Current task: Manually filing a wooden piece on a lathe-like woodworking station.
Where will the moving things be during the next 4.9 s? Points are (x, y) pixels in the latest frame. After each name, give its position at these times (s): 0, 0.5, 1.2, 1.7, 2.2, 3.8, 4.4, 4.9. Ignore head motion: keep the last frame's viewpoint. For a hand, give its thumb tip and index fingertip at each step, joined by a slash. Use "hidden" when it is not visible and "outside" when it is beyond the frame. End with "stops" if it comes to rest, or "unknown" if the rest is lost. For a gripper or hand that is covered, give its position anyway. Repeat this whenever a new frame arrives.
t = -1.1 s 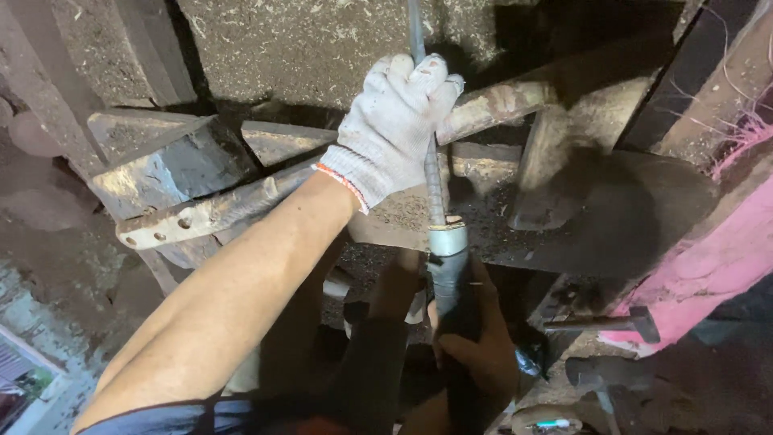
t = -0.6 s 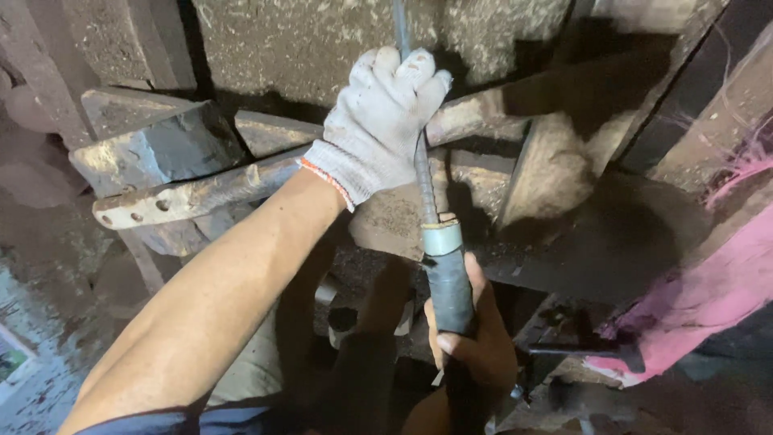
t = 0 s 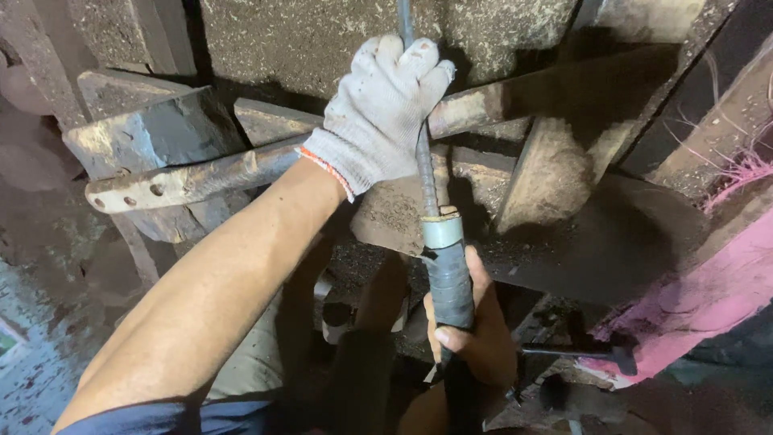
long turning chisel with black-wrapped handle: (442, 239) (441, 241) (430, 240) (501, 371) outside hidden hidden hidden
wooden tool-rest bar with holes: (316, 150) (316, 150) (316, 150) (380, 118) (278, 157) outside outside outside
left hand: (430, 122)/(446, 68) (432, 104)/(444, 67) (458, 79)/(446, 64) (499, 113)/(466, 41) (476, 97)/(495, 76) outside outside outside
right hand: (446, 336)/(472, 247) (446, 337)/(470, 248) (413, 338)/(452, 257) outside/(510, 413) outside unknown

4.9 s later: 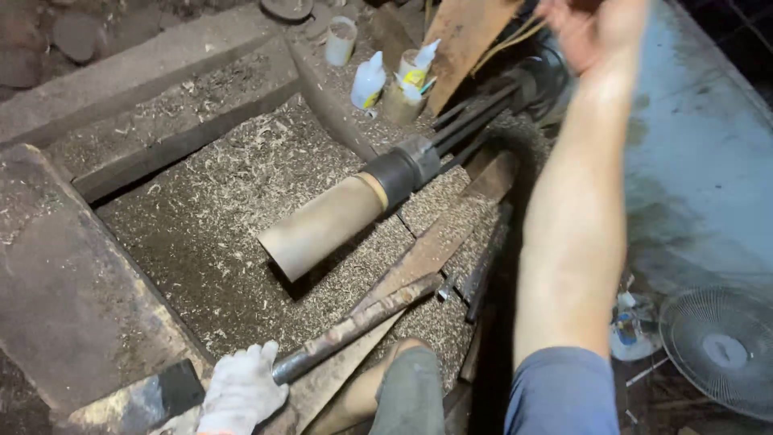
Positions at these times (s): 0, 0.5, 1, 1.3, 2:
wooden tool-rest bar with holes: (284, 369) (293, 323) (296, 366) stops
left hand: (282, 379)/(271, 355) (318, 296)/(288, 255) (345, 243)/(315, 197) (348, 239)/(317, 185) (316, 257)/(279, 214)
right hand: (566, 10)/(554, 6) (387, 247)/(385, 242) (374, 271)/(378, 267) (367, 271)/(374, 269) (375, 264)/(381, 262)

